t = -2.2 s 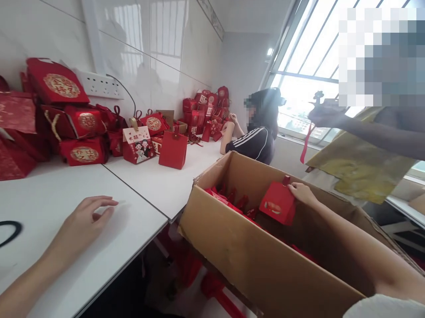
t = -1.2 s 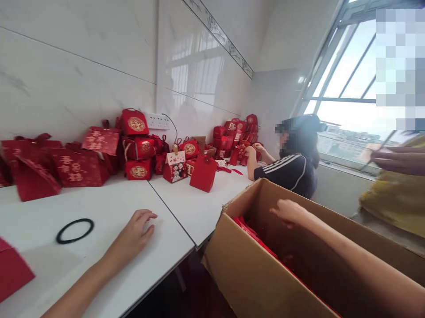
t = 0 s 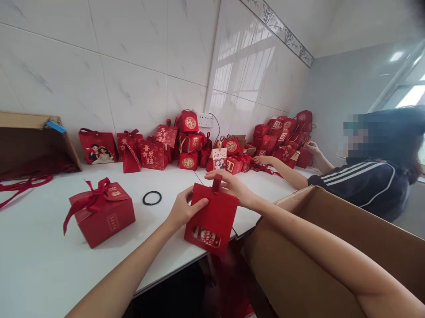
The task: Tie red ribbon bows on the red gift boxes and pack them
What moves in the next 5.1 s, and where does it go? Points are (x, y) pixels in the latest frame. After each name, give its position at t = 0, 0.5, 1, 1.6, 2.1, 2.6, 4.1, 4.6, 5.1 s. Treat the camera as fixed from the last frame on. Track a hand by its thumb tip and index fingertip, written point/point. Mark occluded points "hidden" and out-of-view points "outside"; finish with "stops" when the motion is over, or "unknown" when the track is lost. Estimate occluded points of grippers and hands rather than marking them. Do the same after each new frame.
red gift box with window and loop handle: (211, 218) (208, 211) (204, 214) (204, 214) (207, 204) (226, 209) hidden hidden hidden
left hand: (209, 200)/(207, 196) (205, 193)/(200, 193) (203, 191)/(207, 191) (202, 191)/(208, 184) (192, 187)/(193, 171) (208, 203)/(208, 192) (205, 211)/(207, 210) (200, 217)/(209, 215) (199, 216)/(207, 212)
right hand: (213, 186)/(207, 185) (215, 185)/(214, 189) (212, 186)/(213, 191) (211, 190)/(212, 191) (219, 177)/(218, 180) unknown

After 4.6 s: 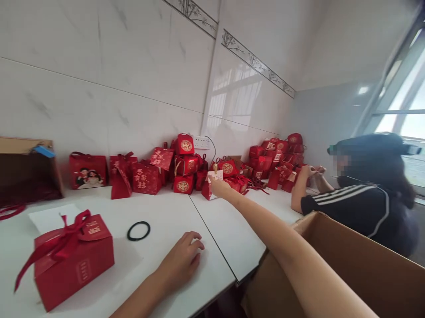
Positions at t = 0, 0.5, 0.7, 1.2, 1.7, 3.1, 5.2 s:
gift box with cartoon couple and gold loop: (218, 187) (219, 189) (215, 198) (198, 249) (199, 255) (200, 255) hidden
left hand: (194, 255)/(204, 252) (193, 254)/(202, 249) (194, 241)/(199, 226) (195, 224)/(193, 224) (197, 226)/(204, 224) (199, 226)/(206, 220) unknown

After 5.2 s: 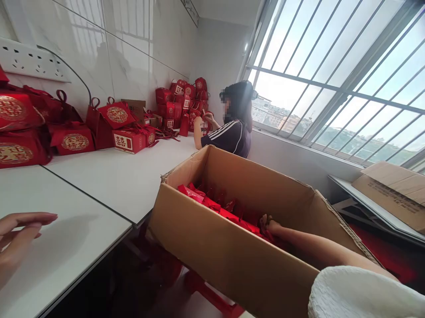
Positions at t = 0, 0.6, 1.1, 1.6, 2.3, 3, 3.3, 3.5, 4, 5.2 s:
red gift box with bow and gold characters: (130, 140) (130, 140) (125, 145) (123, 152) (109, 165) (22, 233) (23, 232) (13, 225) (8, 227) (11, 228)

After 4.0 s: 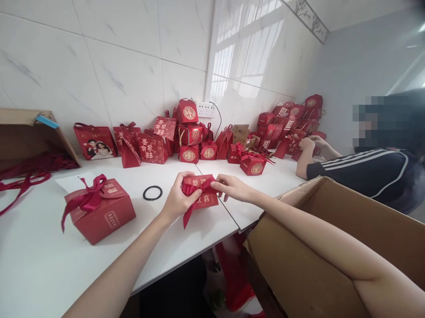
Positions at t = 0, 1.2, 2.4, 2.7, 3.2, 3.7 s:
small red and gold patterned card: hidden (158, 198) (164, 200) (168, 202) (170, 171) (162, 167)
left hand: (201, 190)/(194, 176) (202, 190)/(195, 175) (162, 187)/(162, 186) (169, 197)/(167, 196) (162, 170)/(163, 173) (163, 169)/(159, 169)
right hand: (209, 184)/(216, 188) (214, 199)/(207, 170) (210, 203)/(207, 170) stops

